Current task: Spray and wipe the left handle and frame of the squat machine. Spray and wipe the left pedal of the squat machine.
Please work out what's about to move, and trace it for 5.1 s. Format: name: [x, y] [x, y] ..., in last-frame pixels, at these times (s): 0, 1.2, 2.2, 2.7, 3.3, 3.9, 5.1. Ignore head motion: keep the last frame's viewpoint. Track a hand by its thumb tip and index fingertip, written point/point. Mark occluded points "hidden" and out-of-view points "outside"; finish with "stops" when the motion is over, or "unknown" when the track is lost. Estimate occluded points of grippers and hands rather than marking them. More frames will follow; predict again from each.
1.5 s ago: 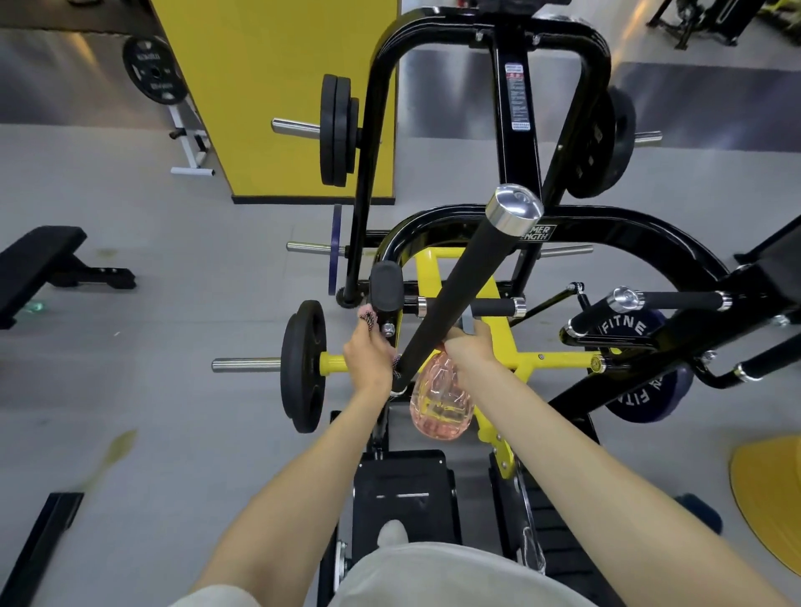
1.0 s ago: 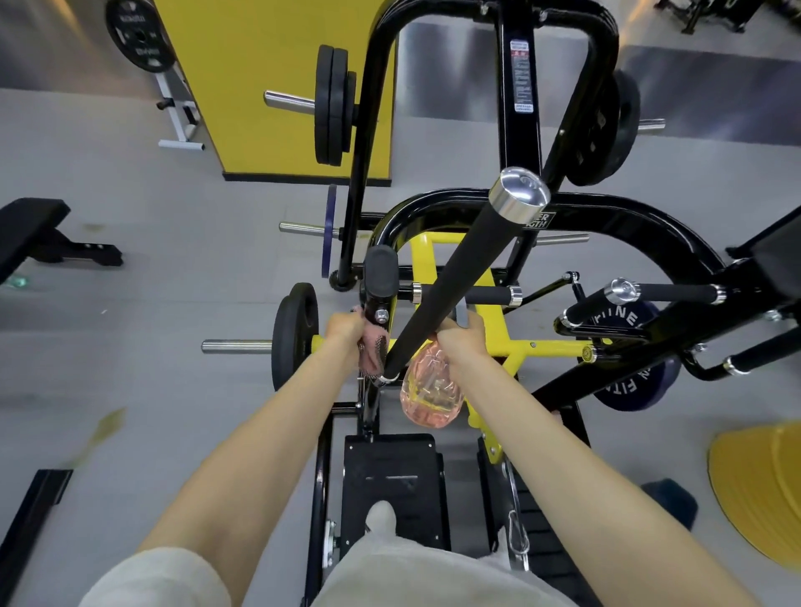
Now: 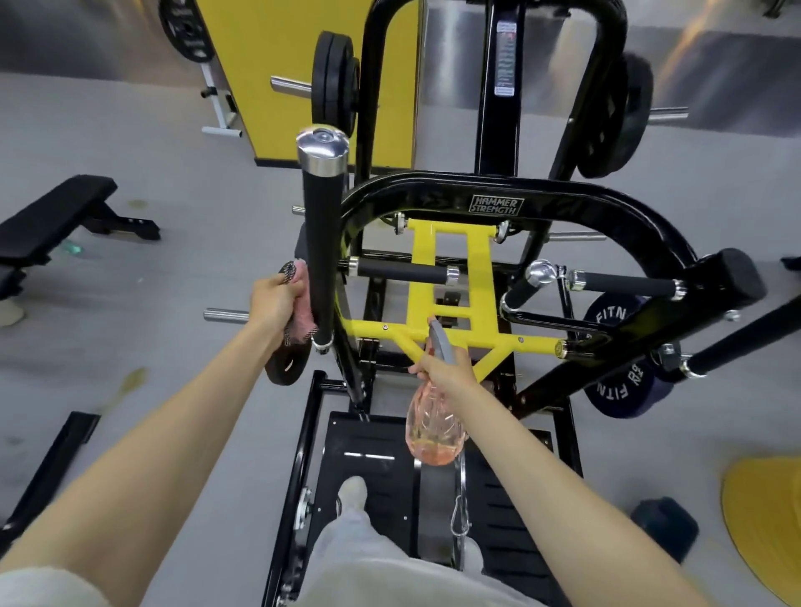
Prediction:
pink cleaning cloth: [299, 304] [314, 456] [337, 557] [330, 524] [317, 532] [321, 530] [333, 520]
pink spray bottle: [436, 411] [392, 502] [397, 566] [375, 532] [347, 551] [354, 543] [375, 496]
left hand: [305, 287]/[310, 287] [312, 437]/[319, 428] [338, 525]/[338, 526] [331, 496]/[334, 511] [317, 515]/[319, 519] [319, 514]/[317, 508] [328, 506]/[328, 500]
right hand: [419, 371]/[421, 361] [377, 452]/[378, 443] [376, 527]/[373, 515] [371, 498]/[373, 491] [349, 522]/[346, 513] [357, 509]/[356, 508] [378, 467]/[383, 466]

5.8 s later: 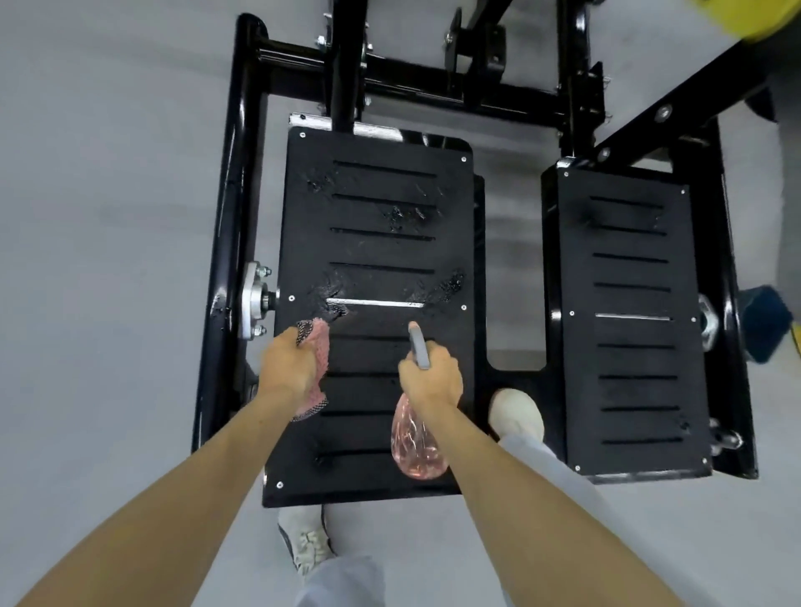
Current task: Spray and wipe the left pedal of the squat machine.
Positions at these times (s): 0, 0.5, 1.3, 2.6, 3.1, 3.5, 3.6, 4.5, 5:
pink cleaning cloth: [315, 367] [257, 455] [335, 480] [458, 442] [458, 447] [428, 441] [417, 436] [345, 324] [344, 192]
pink spray bottle: [419, 426] [318, 574] outside [664, 451] [679, 452] [676, 442] [676, 442] [676, 442] hidden
left hand: [304, 342]/[294, 328] [253, 415]/[262, 429] [328, 452]/[340, 453] [458, 418]/[455, 413] [457, 423]/[458, 427] [427, 412]/[425, 402] [420, 407]/[404, 389] [347, 306]/[343, 298] [358, 181]/[346, 201]
right hand: [408, 363]/[408, 361] [328, 458]/[330, 457] [439, 475]/[435, 483] [608, 409]/[609, 405] [640, 420]/[646, 415] unknown

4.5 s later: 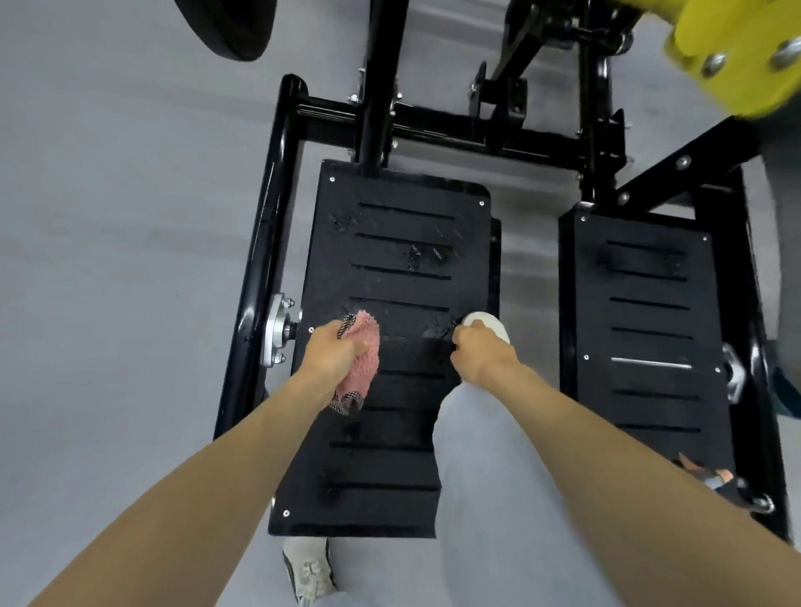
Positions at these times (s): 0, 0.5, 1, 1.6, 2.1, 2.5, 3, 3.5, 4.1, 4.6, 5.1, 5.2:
pink cleaning cloth: [359, 359] [367, 234] [317, 193] [348, 190] [360, 175] [465, 197] [476, 216] [447, 203] [411, 202] [357, 198] [340, 202] [361, 222]
left hand: [362, 343]/[359, 335] [380, 225]/[368, 242] [339, 177]/[341, 167] [376, 183]/[380, 172] [363, 194]/[368, 165] [466, 215]/[492, 192] [467, 226]/[504, 215] [434, 218]/[468, 198] [412, 222]/[431, 191] [355, 218]/[372, 188] [345, 224]/[357, 191] [352, 245]/[380, 216]
right hand: [463, 348]/[459, 339] [443, 266]/[448, 245] [447, 224]/[461, 209] [457, 227]/[471, 214] [464, 231]/[477, 218] [478, 247]/[493, 223] [496, 267]/[498, 259] [492, 272]/[504, 247] [462, 256]/[478, 236] [447, 260]/[466, 239] [436, 262]/[455, 239] [436, 263]/[455, 240]

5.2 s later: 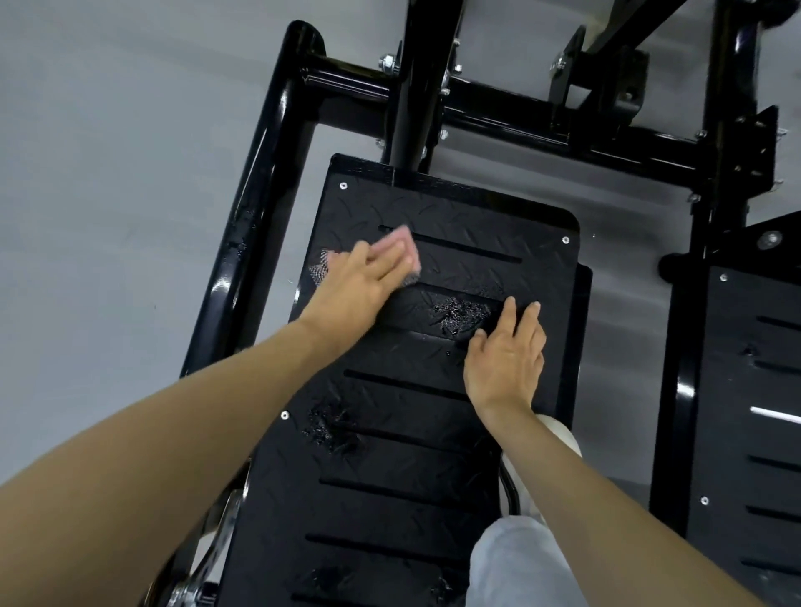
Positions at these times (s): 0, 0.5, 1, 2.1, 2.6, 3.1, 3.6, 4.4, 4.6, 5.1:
pink cleaning cloth: [378, 255] [364, 264] [356, 267] [477, 293] [537, 332] [574, 308] [556, 323] [534, 334] [564, 382] [503, 352]
left hand: [361, 289]/[407, 249] [340, 288]/[392, 249] [322, 310]/[370, 269] [462, 318]/[514, 298] [519, 349]/[583, 345] [554, 323]/[613, 306] [553, 337]/[593, 327] [521, 360]/[570, 337] [562, 391]/[599, 380] [469, 366]/[537, 348]
right hand: [484, 329]/[518, 295] [495, 338]/[531, 305] [484, 340]/[534, 310] [531, 360]/[558, 327] [575, 365]/[596, 336] [599, 386]/[580, 363] [608, 384]/[623, 359] [543, 422]/[577, 410] [550, 432]/[578, 412] [527, 431]/[569, 402]

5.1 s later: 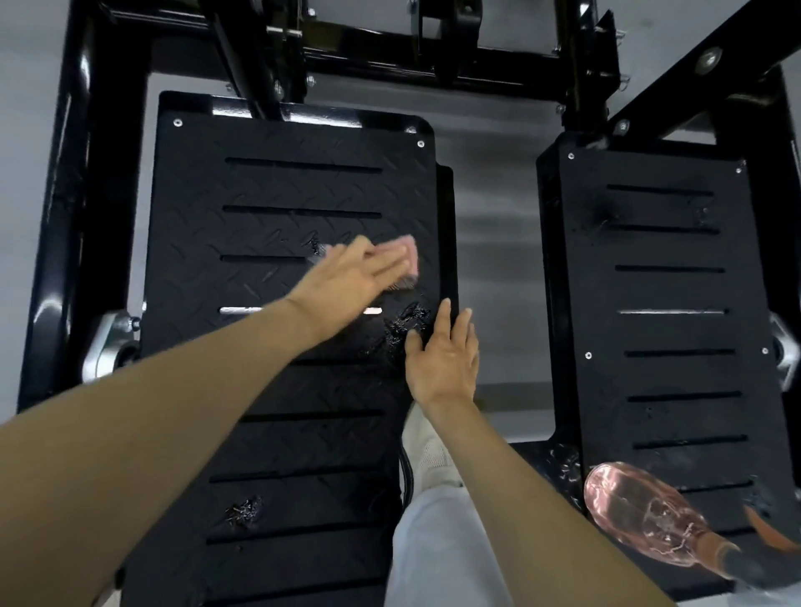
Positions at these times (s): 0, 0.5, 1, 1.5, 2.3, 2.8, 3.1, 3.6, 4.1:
pink cleaning cloth: [379, 260] [296, 231] [274, 231] [225, 228] [167, 240] [179, 271] [167, 273] [211, 270] [276, 292]
left hand: [352, 282]/[409, 248] [283, 260]/[321, 211] [269, 267]/[297, 209] [214, 264]/[250, 207] [158, 283]/[181, 216] [177, 331]/[203, 263] [160, 329]/[178, 257] [210, 317]/[242, 253] [272, 330]/[311, 283]
right hand: [415, 329]/[451, 295] [372, 328]/[411, 291] [373, 332]/[412, 291] [364, 331]/[401, 285] [342, 329]/[376, 284] [341, 330]/[376, 285] [343, 331]/[376, 285] [342, 330]/[375, 284] [353, 324]/[384, 279]

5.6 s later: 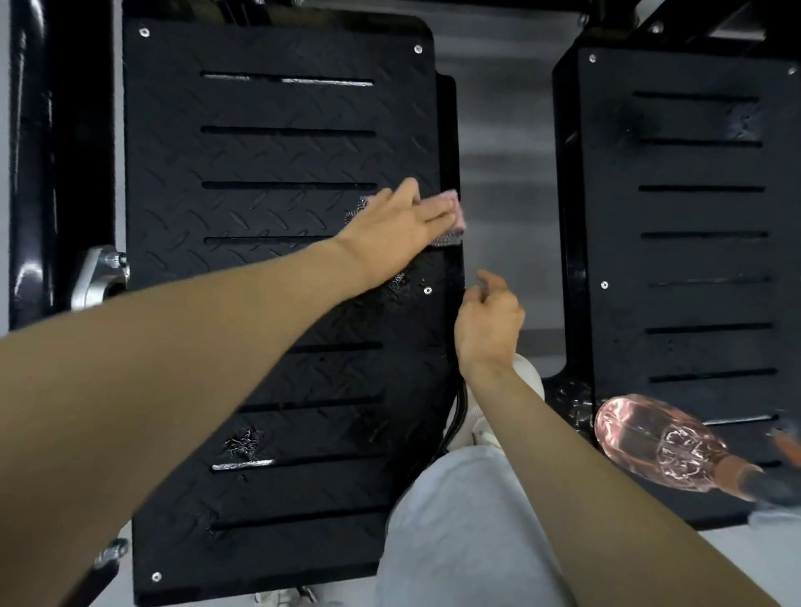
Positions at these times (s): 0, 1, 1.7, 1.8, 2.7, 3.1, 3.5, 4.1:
pink cleaning cloth: [425, 217] [396, 256] [353, 263] [335, 251] [258, 259] [245, 272] [222, 290] [165, 283]
left hand: [407, 227]/[462, 203] [379, 296]/[415, 251] [319, 287]/[376, 258] [304, 289]/[348, 243] [234, 304]/[270, 247] [211, 318]/[251, 265] [186, 328]/[231, 278] [154, 333]/[171, 269]
right hand: [483, 290]/[484, 268] [466, 306]/[473, 273] [448, 303]/[465, 255] [441, 301]/[459, 256] [377, 294]/[393, 249] [325, 315]/[371, 249] [279, 330]/[313, 253] [283, 330]/[316, 255]

